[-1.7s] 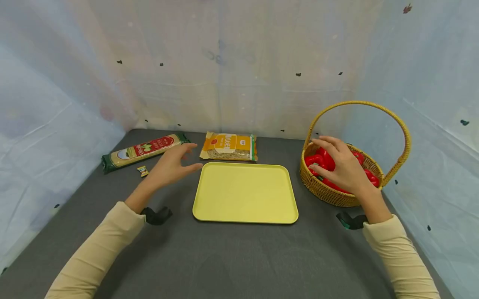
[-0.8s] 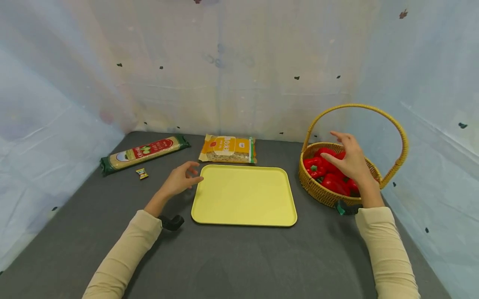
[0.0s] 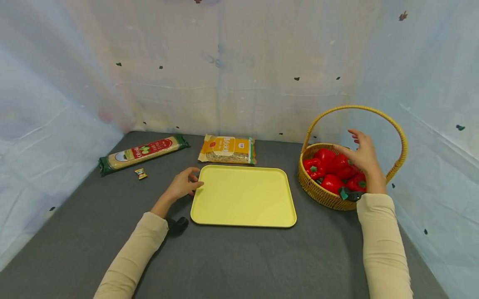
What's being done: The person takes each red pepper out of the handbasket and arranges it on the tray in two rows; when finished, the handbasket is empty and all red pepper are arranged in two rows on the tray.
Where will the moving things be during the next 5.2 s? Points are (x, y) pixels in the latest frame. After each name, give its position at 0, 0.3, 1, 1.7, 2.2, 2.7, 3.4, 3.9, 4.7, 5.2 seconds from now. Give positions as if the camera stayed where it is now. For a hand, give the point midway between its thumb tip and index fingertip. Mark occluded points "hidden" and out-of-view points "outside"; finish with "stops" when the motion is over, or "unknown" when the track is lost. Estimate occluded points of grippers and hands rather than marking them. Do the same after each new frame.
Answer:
red bell pepper: (341, 164) (341, 164) (341, 164) (342, 164) (344, 164) (344, 160) (309, 144) (265, 147) (223, 156) (216, 161)
right hand: (341, 137) (342, 140) (337, 151) (339, 156) (339, 161) (341, 155) (308, 140) (260, 143) (217, 151) (211, 157)

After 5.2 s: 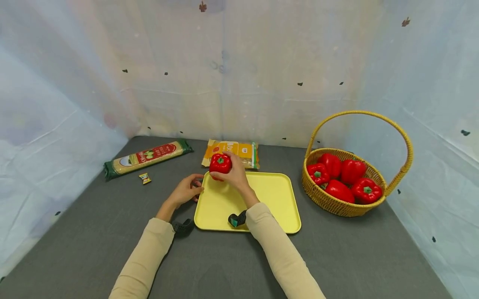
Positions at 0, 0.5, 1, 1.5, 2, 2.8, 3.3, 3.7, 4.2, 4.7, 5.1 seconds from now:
right hand: (215, 162) (215, 167) (216, 165) (217, 164) (220, 164) (255, 157) (302, 151) (333, 143) (349, 140) (353, 148) (353, 154)

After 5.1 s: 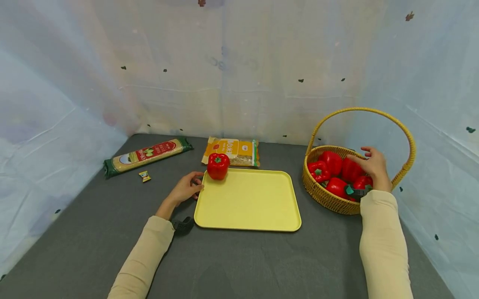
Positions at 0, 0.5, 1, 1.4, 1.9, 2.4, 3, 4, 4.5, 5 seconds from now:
red bell pepper: (352, 169) (353, 168) (352, 169) (355, 166) (354, 150) (325, 145) (293, 149) (253, 164) (250, 167) (249, 167)
right hand: (354, 151) (353, 160) (355, 162) (355, 160) (353, 144) (323, 140) (289, 144) (249, 160) (244, 162) (243, 162)

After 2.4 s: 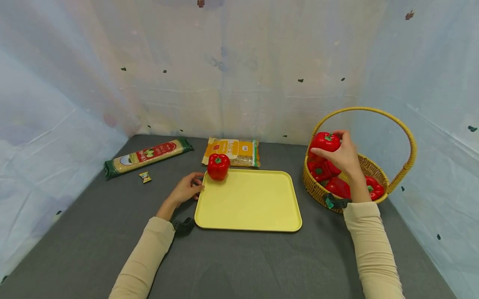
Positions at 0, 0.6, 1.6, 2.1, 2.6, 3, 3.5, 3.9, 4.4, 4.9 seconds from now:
red bell pepper: (325, 145) (292, 149) (253, 164) (250, 167) stops
right hand: (323, 140) (289, 144) (249, 160) (245, 162) (243, 163) (243, 162) (244, 160) (249, 157) (266, 152) (306, 141)

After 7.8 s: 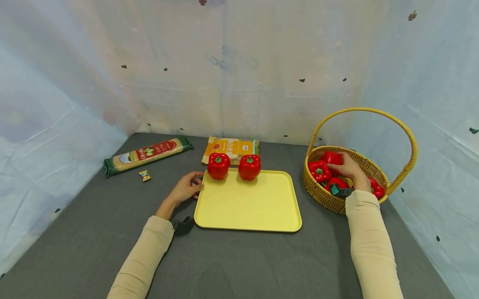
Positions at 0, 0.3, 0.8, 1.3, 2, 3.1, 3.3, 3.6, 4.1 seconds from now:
red bell pepper: (333, 161) (334, 160) (337, 153) (341, 145) (330, 145) (284, 160) (282, 163) (280, 166) (279, 169)
right hand: (332, 158) (335, 157) (338, 150) (339, 142) (326, 142) (279, 158) (277, 161) (276, 165) (274, 168)

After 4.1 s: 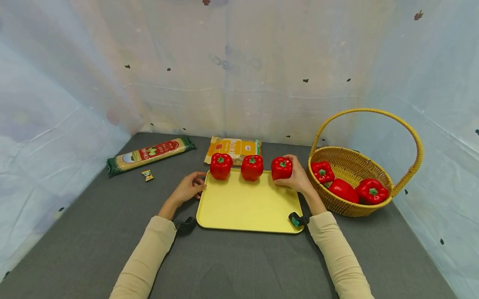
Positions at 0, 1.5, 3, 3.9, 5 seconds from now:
right hand: (277, 169) (285, 157) (327, 161) (323, 168) (322, 169)

